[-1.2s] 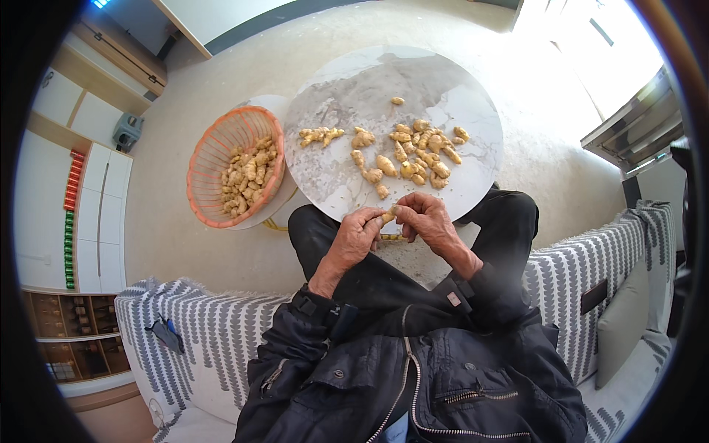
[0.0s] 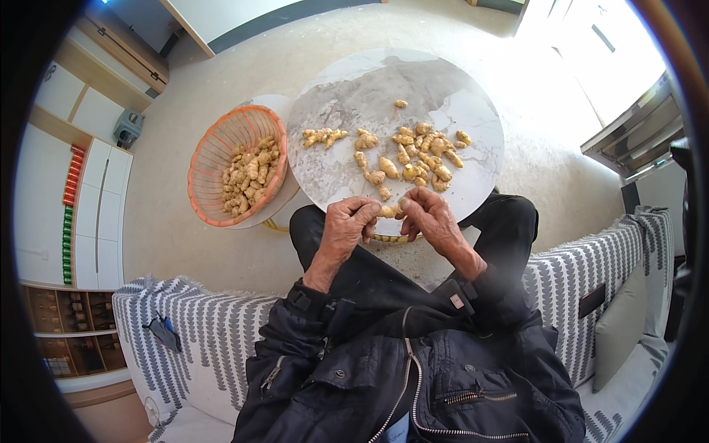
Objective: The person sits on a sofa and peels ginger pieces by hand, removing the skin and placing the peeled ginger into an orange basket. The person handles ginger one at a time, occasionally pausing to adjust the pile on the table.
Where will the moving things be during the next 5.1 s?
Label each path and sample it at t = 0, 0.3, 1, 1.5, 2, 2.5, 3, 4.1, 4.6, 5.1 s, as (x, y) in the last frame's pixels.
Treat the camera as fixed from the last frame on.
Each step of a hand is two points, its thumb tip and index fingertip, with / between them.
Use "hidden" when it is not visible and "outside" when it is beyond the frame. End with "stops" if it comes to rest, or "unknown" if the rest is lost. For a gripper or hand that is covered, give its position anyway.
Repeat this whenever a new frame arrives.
branched knobby ginger piece: (318, 136) (318, 136) (318, 136) (318, 136) (318, 136) (318, 136) (318, 136) (318, 136) (325, 143) (392, 191)
left hand: (377, 204)/(381, 206) (371, 197)/(375, 202) (376, 207)/(380, 199) (374, 207)/(379, 203) (370, 208)/(376, 206) (369, 208)/(372, 210) (375, 206)/(369, 210) (310, 156)/(303, 141) (322, 159)/(317, 154) (382, 198)/(379, 188)
right hand: (401, 205)/(399, 207) (392, 212)/(393, 212) (402, 200)/(398, 215) (403, 200)/(400, 217) (404, 203)/(400, 219) (397, 206)/(396, 223) (404, 205)/(400, 223) (420, 203)/(421, 203) (419, 196)/(418, 202) (408, 194)/(399, 196)

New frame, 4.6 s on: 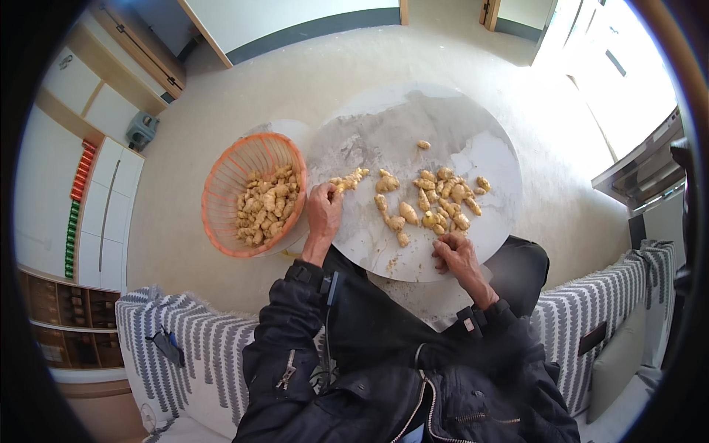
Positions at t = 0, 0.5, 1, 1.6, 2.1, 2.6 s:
branched knobby ginger piece: (346, 182) (412, 241) (414, 244) (408, 247) (407, 249) (407, 256)
left hand: (341, 196)/(336, 190) (401, 244)/(398, 234) (409, 252)/(412, 251) (405, 254)/(409, 254) (400, 255)/(405, 258) (378, 247)/(382, 241)
right hand: (436, 242)/(434, 246) (427, 243)/(417, 242) (423, 252)/(417, 248) (421, 254)/(412, 252) stops

